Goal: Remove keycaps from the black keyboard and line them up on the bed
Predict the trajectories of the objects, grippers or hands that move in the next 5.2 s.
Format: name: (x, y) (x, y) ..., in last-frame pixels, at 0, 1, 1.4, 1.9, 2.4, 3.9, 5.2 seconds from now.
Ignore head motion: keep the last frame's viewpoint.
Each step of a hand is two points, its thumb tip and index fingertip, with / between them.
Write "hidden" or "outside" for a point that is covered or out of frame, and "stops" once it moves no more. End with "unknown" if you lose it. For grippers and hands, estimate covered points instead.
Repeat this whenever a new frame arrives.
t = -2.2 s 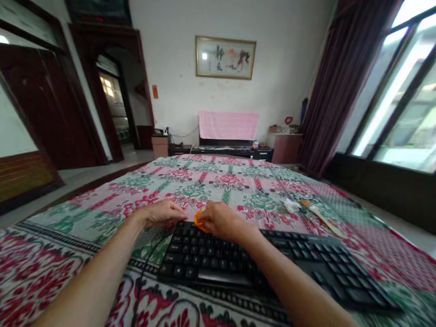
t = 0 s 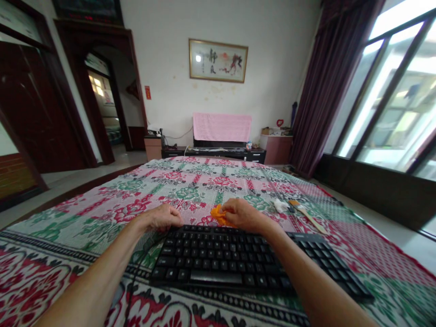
orange keycap puller: (218, 214) (238, 215) (219, 222) (214, 231) (231, 232) (238, 226) (245, 228)
right hand: (227, 215)/(221, 220) (239, 216)/(235, 215) (225, 223)/(215, 223) (217, 236)/(217, 238) (237, 231)/(231, 235) (245, 225)/(236, 228) (253, 227)/(246, 232)

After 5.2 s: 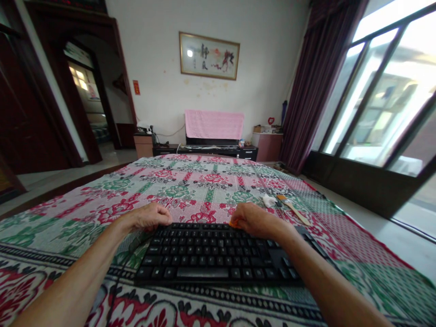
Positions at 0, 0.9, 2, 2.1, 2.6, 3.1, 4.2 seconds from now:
orange keycap puller: (233, 223) (231, 221) (231, 209) (227, 210) (218, 212) (216, 213) (225, 209)
left hand: (171, 223)/(169, 226) (169, 223)/(172, 226) (179, 218)/(181, 219) (185, 215)/(187, 217) (208, 220)/(209, 221) (196, 215)/(194, 221) (154, 202)/(148, 187)
right hand: (241, 222)/(234, 228) (236, 214)/(225, 217) (226, 210)/(225, 216) (220, 212)/(221, 218) (208, 213)/(210, 218) (212, 213)/(213, 218) (229, 209)/(223, 212)

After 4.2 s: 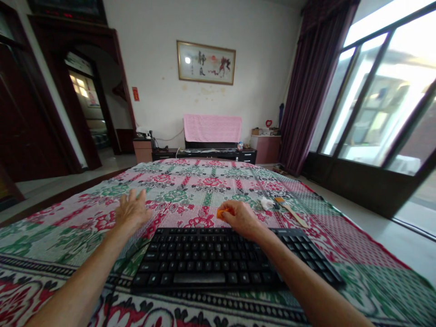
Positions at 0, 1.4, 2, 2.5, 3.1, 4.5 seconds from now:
orange keycap puller: (221, 213) (229, 216) (227, 230) (231, 227) (227, 219) (231, 232)
left hand: (151, 207)/(146, 193) (167, 226)/(163, 234) stops
right hand: (225, 213)/(220, 216) (234, 216)/(226, 216) (235, 230)/(233, 237) (236, 227)/(232, 234) (235, 219)/(230, 225) (240, 233)/(233, 235)

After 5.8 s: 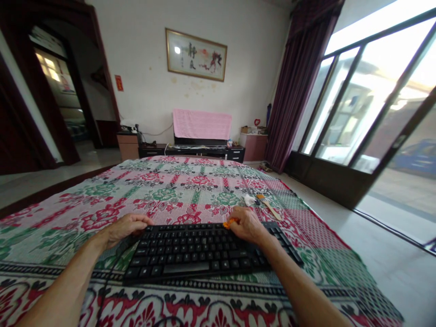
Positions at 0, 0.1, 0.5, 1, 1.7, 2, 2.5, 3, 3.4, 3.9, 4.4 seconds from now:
orange keycap puller: (229, 223) (232, 220) (231, 223) (236, 222) (240, 219) (236, 225) (259, 222) (242, 221) (229, 221) (236, 219) (240, 215)
black keyboard: (213, 248) (213, 248) (213, 248) (213, 248) (213, 248) (213, 248) (214, 249) (203, 240) stops
left hand: (147, 227)/(153, 229) (148, 227)/(154, 229) (148, 227)/(154, 228) (148, 227)/(154, 229) (149, 226)/(153, 229) (148, 227)/(153, 228) (150, 226)/(154, 228) (143, 220)/(149, 218) (147, 217)/(152, 215) stops
right hand: (234, 221)/(231, 226) (235, 219)/(234, 224) (236, 221)/(234, 228) (240, 219)/(237, 225) (244, 216)/(244, 224) (242, 223)/(237, 227) (261, 220)/(262, 225) unknown

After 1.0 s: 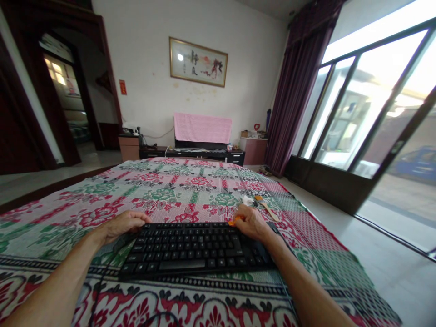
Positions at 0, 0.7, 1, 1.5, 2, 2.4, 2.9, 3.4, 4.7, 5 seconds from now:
orange keycap puller: (234, 222) (237, 219) (234, 225) (257, 222) (240, 221) (226, 221) (233, 219) (237, 215) stops
black keyboard: (210, 247) (210, 247) (210, 247) (211, 248) (200, 239) stops
left hand: (146, 225)/(151, 227) (147, 224)/(151, 227) (146, 225)/(151, 226) (147, 224)/(151, 226) (141, 218)/(147, 217) (145, 215)/(150, 214) (146, 216)/(151, 214) (144, 217)/(151, 214) stops
right hand: (238, 219)/(235, 225) (241, 216)/(241, 224) (239, 223)/(235, 227) (258, 220)/(259, 226) unknown

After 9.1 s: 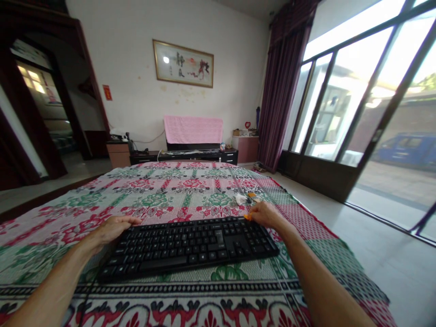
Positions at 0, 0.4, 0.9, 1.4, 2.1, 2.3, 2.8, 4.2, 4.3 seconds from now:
orange keycap puller: (248, 217) (251, 215) (253, 212) (243, 218) (235, 219) (245, 219) (228, 219) (242, 214) (241, 212)
right hand: (254, 215)/(250, 218) (256, 214)/(255, 219) (257, 213)/(256, 218) (249, 216)/(248, 220) (239, 219)/(236, 222) (249, 217)/(245, 220) (234, 219)/(231, 223) (244, 214)/(245, 220) (242, 212)/(245, 219)

